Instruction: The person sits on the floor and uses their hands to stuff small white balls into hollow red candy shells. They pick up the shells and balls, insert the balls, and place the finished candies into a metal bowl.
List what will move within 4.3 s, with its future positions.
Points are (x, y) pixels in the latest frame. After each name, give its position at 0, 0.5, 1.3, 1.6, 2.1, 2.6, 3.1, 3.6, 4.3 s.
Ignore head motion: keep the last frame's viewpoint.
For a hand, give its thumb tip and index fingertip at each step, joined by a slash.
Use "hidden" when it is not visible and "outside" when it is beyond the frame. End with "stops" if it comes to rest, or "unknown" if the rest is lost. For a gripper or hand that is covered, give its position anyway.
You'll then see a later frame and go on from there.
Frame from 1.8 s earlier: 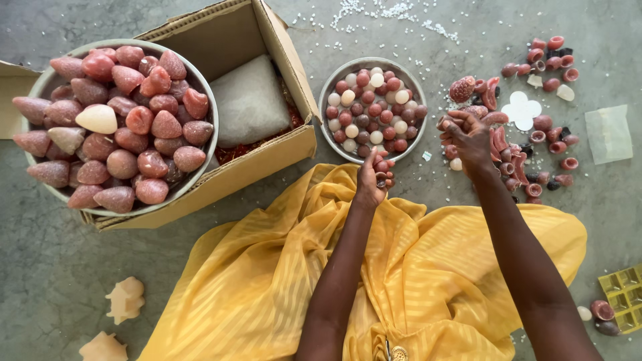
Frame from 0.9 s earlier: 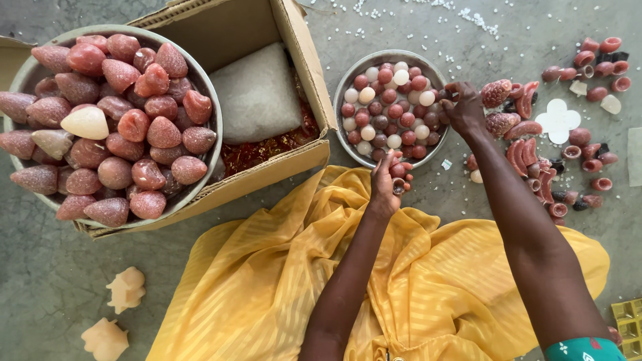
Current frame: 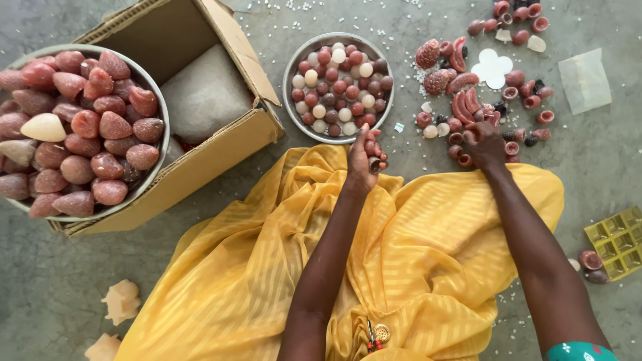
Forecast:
handful of hollow red shells: (374, 154) (369, 158) (363, 161) (365, 164) (383, 180) (380, 182) (388, 183) (391, 187) (368, 163)
red candy shell: hidden hidden hidden hidden hidden hidden (516, 112) (402, 165) (454, 168)
left hand: (364, 126)/(378, 134) (360, 129)/(374, 138) (354, 133)/(367, 142) (353, 145)/(372, 144) (369, 158)/(388, 156) (370, 162)/(385, 161) (385, 165)/(392, 162) (384, 163)/(409, 165) (360, 148)/(378, 136)
right hand: (462, 133)/(467, 130) (475, 150)/(480, 144) (481, 161)/(488, 148) (462, 152)/(474, 141) (477, 123)/(487, 115) (519, 104)/(540, 89) (507, 110)/(521, 103) (391, 187)/(395, 166) (448, 165)/(458, 152)

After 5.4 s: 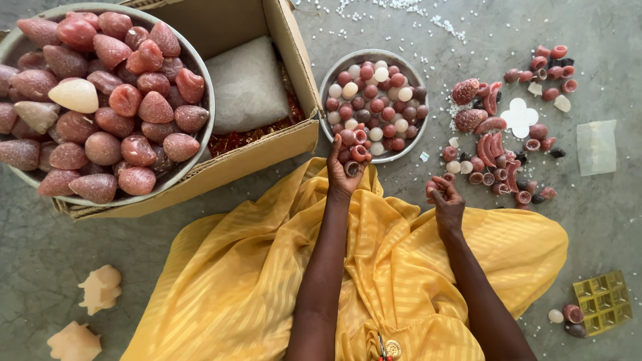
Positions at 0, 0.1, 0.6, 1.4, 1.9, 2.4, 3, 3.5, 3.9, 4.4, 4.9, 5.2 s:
handful of hollow red shells: (353, 150) (353, 150) (354, 151) (350, 149) (358, 155) (400, 202) (343, 165) (340, 161) (345, 161) (354, 176) (329, 163) (326, 163)
red candy shell: (431, 188) (429, 185) (426, 190) (391, 156) (388, 156) (384, 156) (384, 156) hidden hidden hidden hidden hidden
left hand: (336, 135)/(359, 127) (336, 135)/(360, 126) (336, 134)/(360, 124) (330, 134)/(352, 124) (341, 136)/(361, 132) (404, 177)/(411, 186) (326, 145)/(338, 151) (320, 145)/(332, 145) (330, 143)/(344, 142) (349, 151)/(361, 154) (311, 147)/(325, 146) (301, 145)/(323, 149)
right hand: (430, 187)/(434, 178) (428, 188)/(433, 176) (425, 193)/(430, 182) (388, 162)/(396, 151) (386, 156)/(397, 144) (410, 194)/(418, 182) (405, 181)/(413, 166) (371, 164)/(375, 147) (364, 155)/(367, 137) (371, 171)/(378, 162) (357, 154)/(360, 140) (351, 157)/(355, 142)

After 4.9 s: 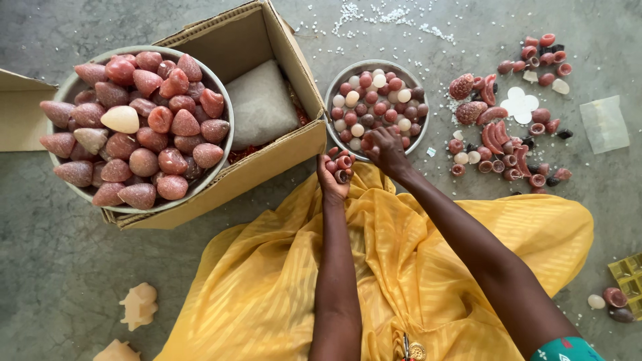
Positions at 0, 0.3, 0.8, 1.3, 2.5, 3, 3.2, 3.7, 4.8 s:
handful of hollow red shells: (340, 165) (338, 165) (370, 176) (336, 166) (351, 164) (346, 165) (346, 165) stops
left hand: (322, 152)/(335, 149) (312, 151)/(333, 152) (349, 146)/(379, 169) (317, 159)/(326, 159) (339, 149)/(350, 152) (329, 154)/(338, 155) (329, 154)/(338, 156) (332, 150)/(344, 149) (337, 152)/(345, 151)
right hand: (366, 153)/(367, 139) (361, 157)/(362, 142) (363, 161)/(357, 151) (380, 138)/(379, 124) (355, 156)/(356, 149) (353, 127)/(355, 115) (345, 126)/(345, 114) (348, 141)/(347, 128) (348, 104)/(346, 89)

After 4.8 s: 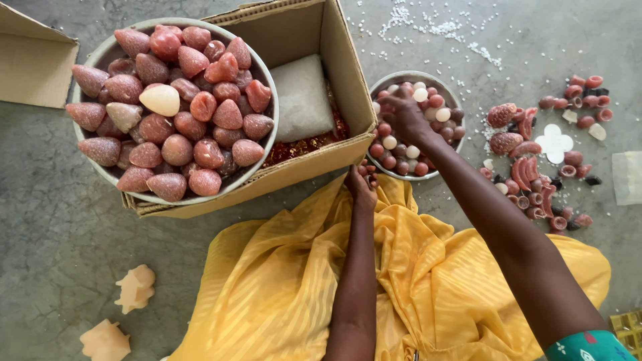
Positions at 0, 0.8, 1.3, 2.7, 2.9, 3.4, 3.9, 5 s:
handful of hollow red shells: (368, 174) (381, 181) (378, 168) (375, 164) (379, 163) hidden hidden hidden
left hand: (356, 161)/(364, 162) (362, 154)/(385, 159) (368, 154)/(380, 157) (358, 153)/(378, 149) (364, 152)/(379, 150) (362, 158)/(372, 157) (346, 142)/(398, 125) (407, 170)/(417, 170)
right hand: (381, 117)/(382, 101) (379, 172)/(372, 158) (393, 146)/(391, 136) (388, 176)/(384, 161) (401, 129)/(402, 121) (382, 97)/(383, 93) (540, 116)/(525, 106) (473, 191)/(473, 180)

